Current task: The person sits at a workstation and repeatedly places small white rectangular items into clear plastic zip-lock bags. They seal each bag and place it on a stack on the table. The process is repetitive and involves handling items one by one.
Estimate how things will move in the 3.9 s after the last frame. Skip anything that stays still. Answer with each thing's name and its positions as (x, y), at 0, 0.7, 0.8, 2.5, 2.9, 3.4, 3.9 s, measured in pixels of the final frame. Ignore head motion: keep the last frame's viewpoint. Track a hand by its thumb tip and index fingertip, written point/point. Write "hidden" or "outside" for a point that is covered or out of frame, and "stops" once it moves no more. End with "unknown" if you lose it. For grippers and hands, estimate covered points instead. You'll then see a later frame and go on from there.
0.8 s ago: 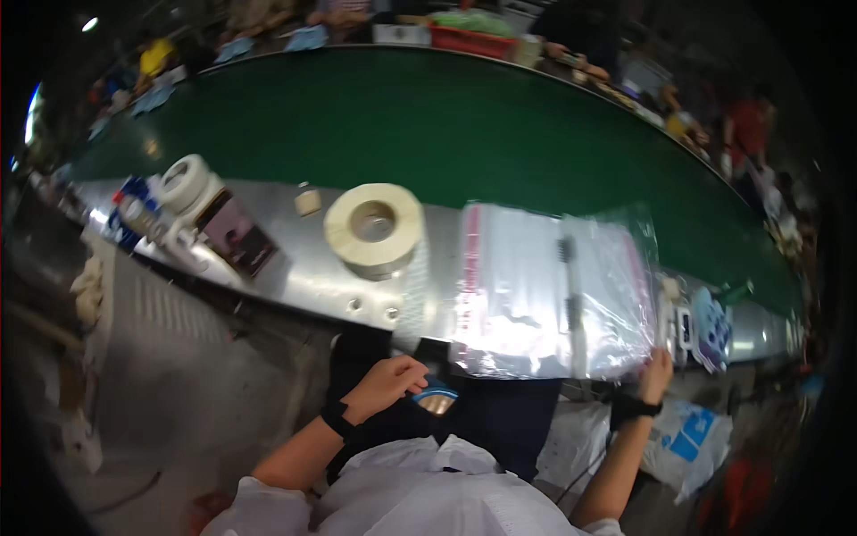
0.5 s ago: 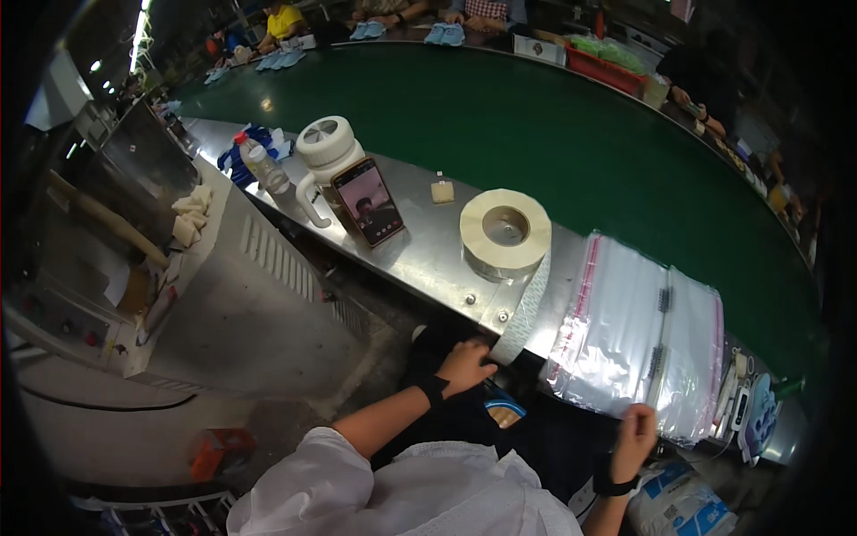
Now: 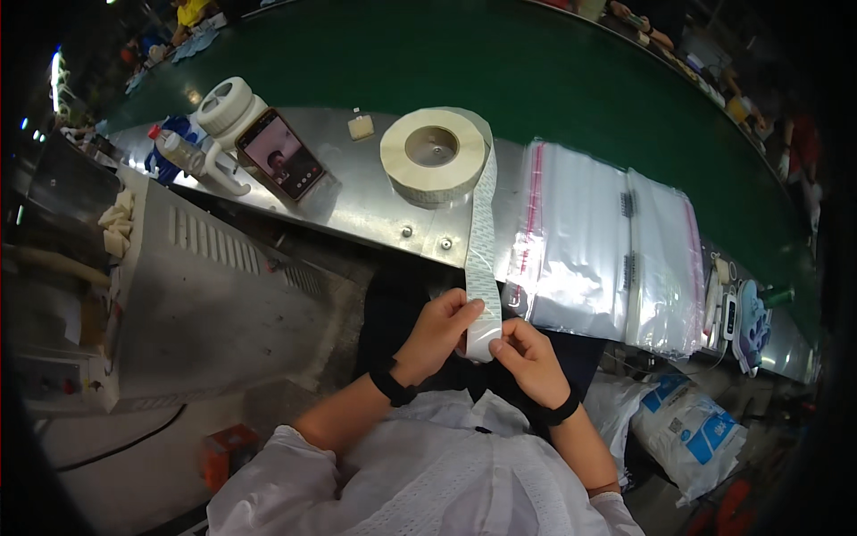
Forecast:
label roll's trailing strip: (482, 288) (494, 251) (496, 251) (463, 229) (463, 229) (479, 258) (494, 259)
clear plastic bag with pink seal: (578, 241) (578, 241) (578, 241) (578, 241) (579, 231) (671, 276) (667, 266)
small white rectangular label: hidden (491, 332) (490, 330) (586, 258) (581, 259) hidden hidden
left hand: (477, 301)/(478, 311) (486, 318)/(489, 310) (483, 316)/(486, 309) (591, 237)/(596, 243) (512, 245)/(526, 252) (463, 312)/(462, 307) (502, 303)/(500, 313)
right hand: (493, 339)/(490, 338) (497, 334)/(495, 329) (498, 335)/(496, 331) (627, 262)/(617, 259) (556, 307)/(559, 286) (699, 352)/(700, 350) (526, 315)/(518, 319)

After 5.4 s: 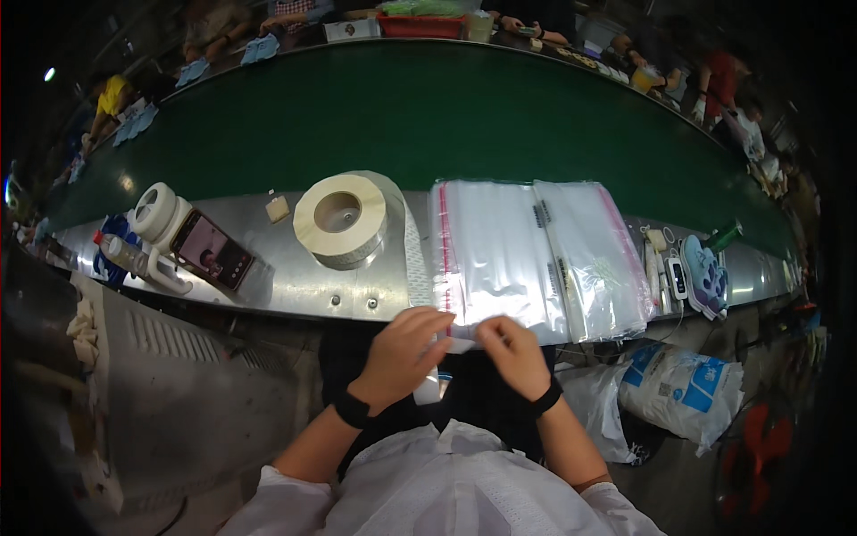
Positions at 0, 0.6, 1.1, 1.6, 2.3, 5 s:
label roll's trailing strip: (418, 279) (418, 279) (418, 279) (418, 279) (392, 301) (354, 306)
clear plastic bag with pink seal: (495, 259) (495, 259) (507, 239) (499, 256) (583, 260) (583, 260)
small white rectangular label: (462, 332) (485, 281) hidden hidden hidden hidden
left hand: (444, 343)/(447, 320) (474, 279)/(481, 282) (489, 268)/(501, 280) (447, 326)/(452, 315) (398, 348)/(389, 342) (413, 342)/(411, 342)
right hand: (475, 340)/(479, 335) (508, 301)/(506, 302) (489, 310)/(496, 289) (482, 316)/(480, 312) (530, 347)/(528, 342) (439, 365)/(445, 361)

